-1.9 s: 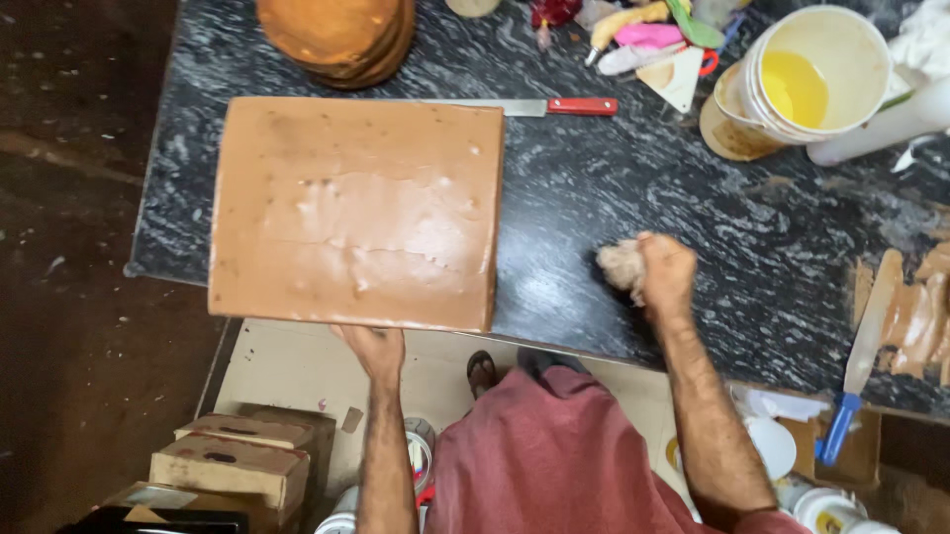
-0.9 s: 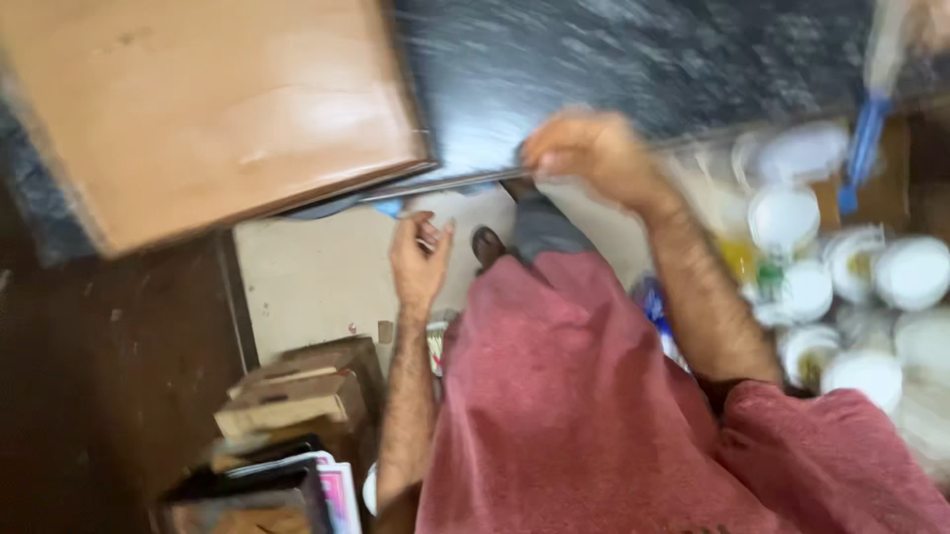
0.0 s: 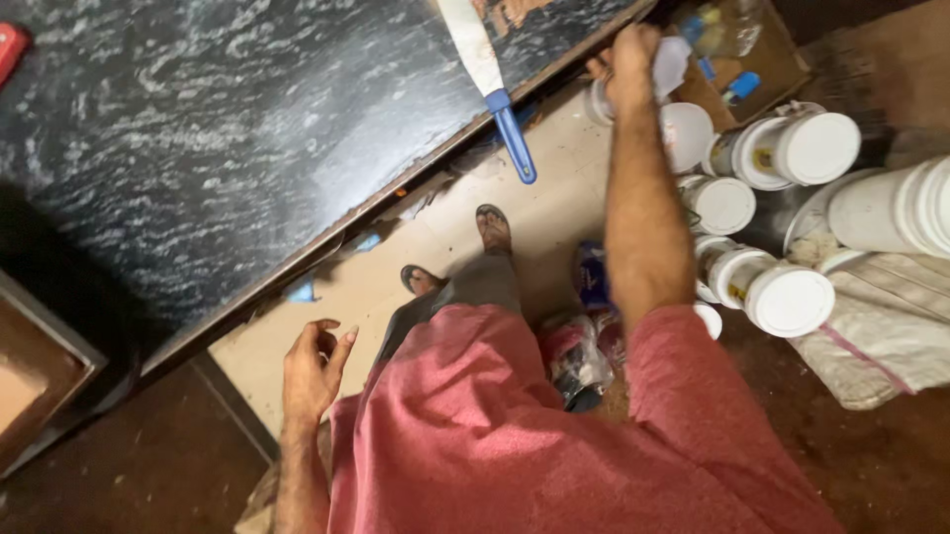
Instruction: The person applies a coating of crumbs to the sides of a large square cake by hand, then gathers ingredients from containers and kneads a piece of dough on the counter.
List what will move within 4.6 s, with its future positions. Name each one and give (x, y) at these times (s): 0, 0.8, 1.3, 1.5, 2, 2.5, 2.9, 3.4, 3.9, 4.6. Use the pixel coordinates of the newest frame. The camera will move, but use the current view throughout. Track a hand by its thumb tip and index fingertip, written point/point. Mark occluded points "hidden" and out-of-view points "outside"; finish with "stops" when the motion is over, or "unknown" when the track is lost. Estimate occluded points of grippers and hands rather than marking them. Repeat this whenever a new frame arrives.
white plastic tub with printed label: hidden hidden (590, 71) (565, 220) (179, 186) (87, 135) (46, 99) (6, 63) (100, 71) outside
round white tub lid: hidden hidden (599, 50) (566, 210) (152, 178) (55, 133) (9, 96) outside hidden hidden
clear plastic bag of crumbs: hidden hidden hidden hidden hidden hidden hidden outside (44, 71) (23, 233)
left hand: (351, 335)/(335, 329) (459, 247)/(451, 231) (436, 283)/(430, 266) (389, 265)/(381, 246) (104, 206)/(82, 177) (30, 170)/outside (3, 131)/outside outside (38, 119)/outside (36, 237)/outside
right hand: outside/(624, 7) (553, 57)/(559, 51) (607, 106)/(633, 103) (591, 240)/(627, 213) (218, 191)/(215, 134) (130, 120)/(153, 106) (21, 84)/(30, 53) outside outside outside

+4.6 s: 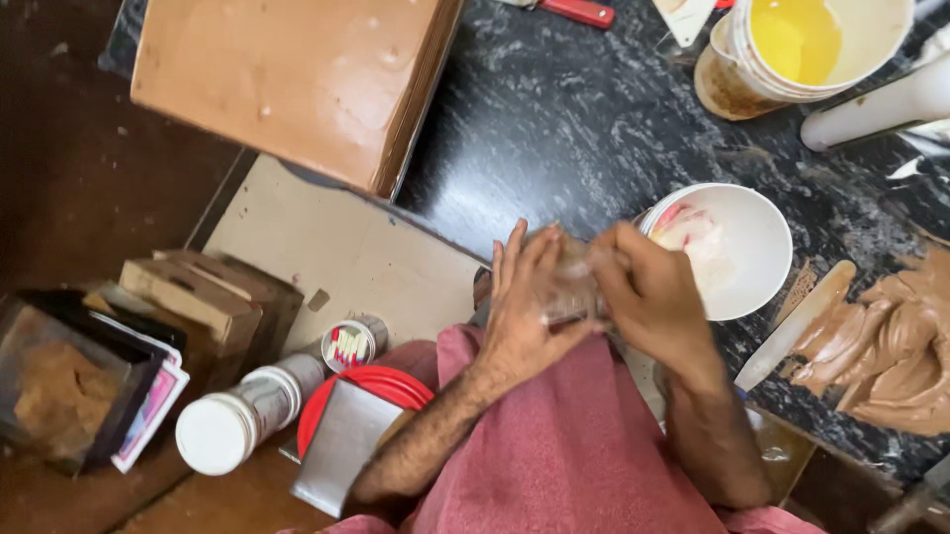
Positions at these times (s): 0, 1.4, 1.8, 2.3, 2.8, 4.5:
large chocolate-frosted cake on board: (285, 71) (303, 44) (313, 40) (325, 35) (347, 2) outside
clear plastic bag of crumbs: (568, 282) (521, 103) (595, 116) (627, 133) stops
pile of brown crumbs: hidden (496, 132) (496, 132) (498, 95) (512, 77) (530, 54)
left hand: (599, 334)/(579, 264) (323, 183)/(317, 140) (329, 173)/(305, 128) (362, 157)/(336, 109) (375, 154)/(366, 117) (388, 147)/(383, 112)
right hand: (601, 262)/(590, 261) (515, 75)/(519, 44) (594, 109)/(607, 82) (479, 113)/(506, 79) (540, 45)/(528, 40) unknown

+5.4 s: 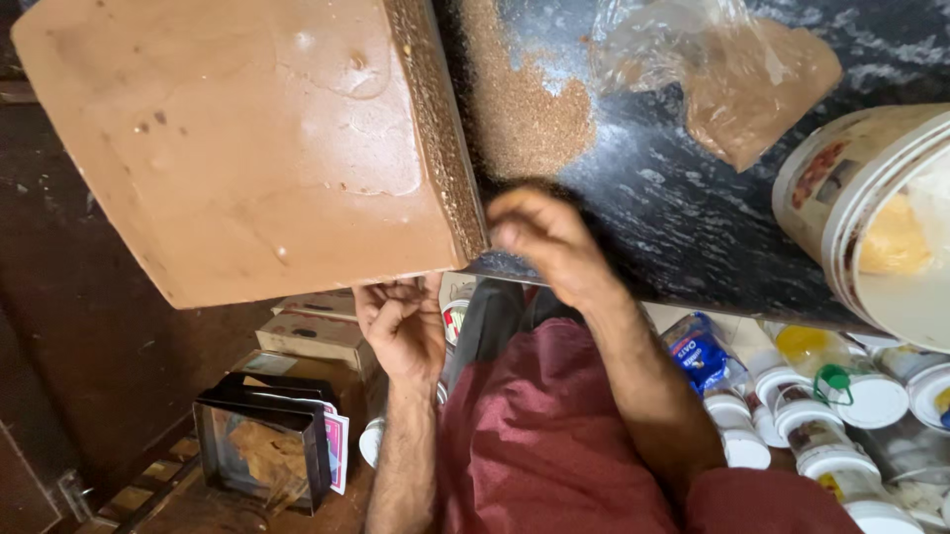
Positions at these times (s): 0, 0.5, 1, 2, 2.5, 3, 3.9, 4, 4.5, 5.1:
large chocolate-frosted cake on board: (260, 136) (262, 133) (275, 136) (293, 205) (275, 187) (269, 164) (225, 151) (230, 150) (243, 149) (263, 171)
pile of brown crumbs: (528, 116) (528, 116) (528, 116) (478, 139) (449, 94) (409, 71) stops
left hand: (409, 297)/(381, 258) (405, 303)/(380, 266) (396, 307)/(380, 286) (366, 407)/(349, 372) (342, 373)/(323, 355) (355, 358)/(338, 328) (376, 312)/(330, 274) (375, 319)/(339, 287) (372, 332)/(348, 315) (366, 341)/(350, 322)
right hand: (500, 224)/(479, 199) (462, 144)/(454, 39) outside (472, 195)/(516, 139) (502, 36)/(489, 30) outside (445, 201)/(452, 87) (394, 188)/(386, 84) (365, 133)/(352, 39) (385, 66)/(359, 72)

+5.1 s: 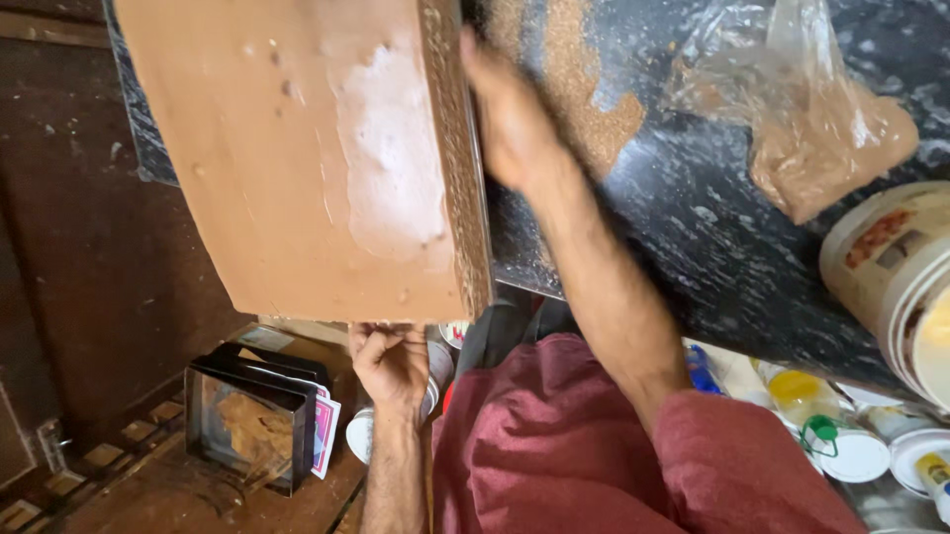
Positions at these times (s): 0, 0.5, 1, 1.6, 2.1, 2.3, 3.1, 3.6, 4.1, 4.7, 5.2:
large chocolate-frosted cake on board: (309, 145) (290, 150) (304, 129) (312, 126) (272, 150) (287, 142) (296, 138) (286, 140) (280, 137) (281, 119) (291, 123)
pile of brown crumbs: (586, 101) (586, 101) (586, 101) (586, 101) (586, 101) (586, 101) (570, 81) (566, 108) (572, 129) stops
left hand: (393, 336)/(379, 315) (401, 323)/(367, 288) (369, 337)/(354, 326) (358, 348)/(341, 324) (403, 338)/(348, 283) (376, 333)/(344, 305) (359, 340)/(336, 277) (371, 331)/(351, 286) (391, 313)/(350, 252) (392, 320)/(362, 272) (379, 321)/(363, 287)
right hand: (467, 54)/(432, 55) (557, 179)/(553, 164) (506, 101)/outside outside (558, 275)/(590, 245) (506, 257)/(591, 202) (626, 12)/(591, 11) (512, 141)/(503, 58) (564, 244)/(597, 121) (513, 191)/(507, 78) unknown

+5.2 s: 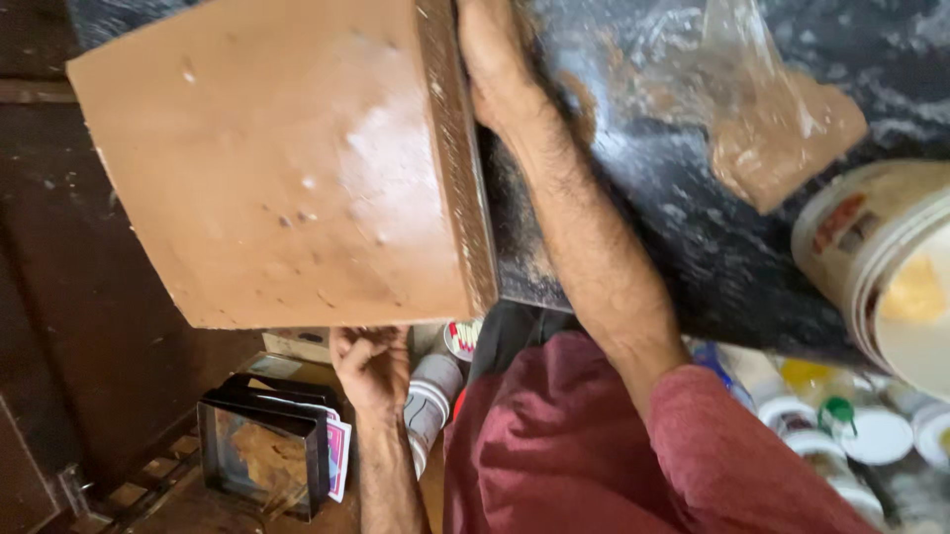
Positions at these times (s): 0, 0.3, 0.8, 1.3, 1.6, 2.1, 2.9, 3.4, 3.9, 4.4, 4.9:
large chocolate-frosted cake on board: (282, 163) (263, 162) (272, 161) (276, 169) (254, 190) (286, 188) (288, 195) (294, 201) (275, 203) (257, 177) (246, 158)
pile of brown crumbs: (572, 104) (572, 104) (572, 104) (572, 104) (572, 104) (538, 97) (509, 105) (516, 131) stops
left hand: (380, 341)/(363, 310) (370, 330)/(346, 289) (374, 329)/(336, 277) (368, 336)/(349, 299) (377, 329)/(350, 289) (379, 363)/(339, 315) (353, 382)/(336, 355) (358, 384)/(341, 362) (371, 357)/(327, 306) (370, 351)/(334, 317) (363, 351)/(337, 323)

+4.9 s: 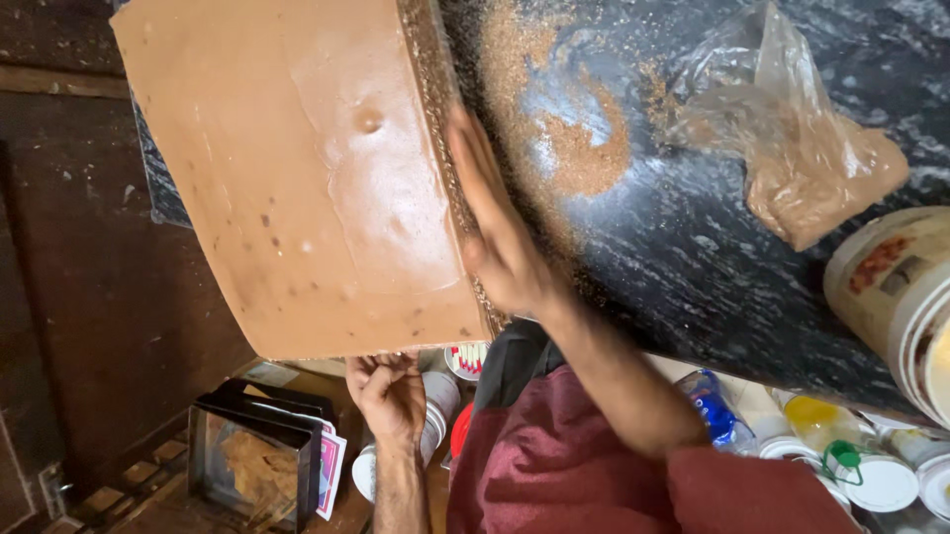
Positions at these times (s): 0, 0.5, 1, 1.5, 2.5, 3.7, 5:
large chocolate-frosted cake on board: (304, 171) (326, 186) (324, 218) (325, 204) (326, 190) (328, 242) (327, 189)
left hand: (397, 367)/(374, 337) (379, 374)/(364, 358) (401, 375)/(370, 332) (384, 375)/(361, 340) (383, 368)/(363, 341) (410, 361)/(373, 326) (372, 365)/(351, 325)
right hand: (473, 220)/(463, 119) (465, 17)/(432, 18) (529, 293)/(517, 282) (493, 314)/(532, 175) (498, 235)/(469, 224) (522, 321)/(512, 322) unknown

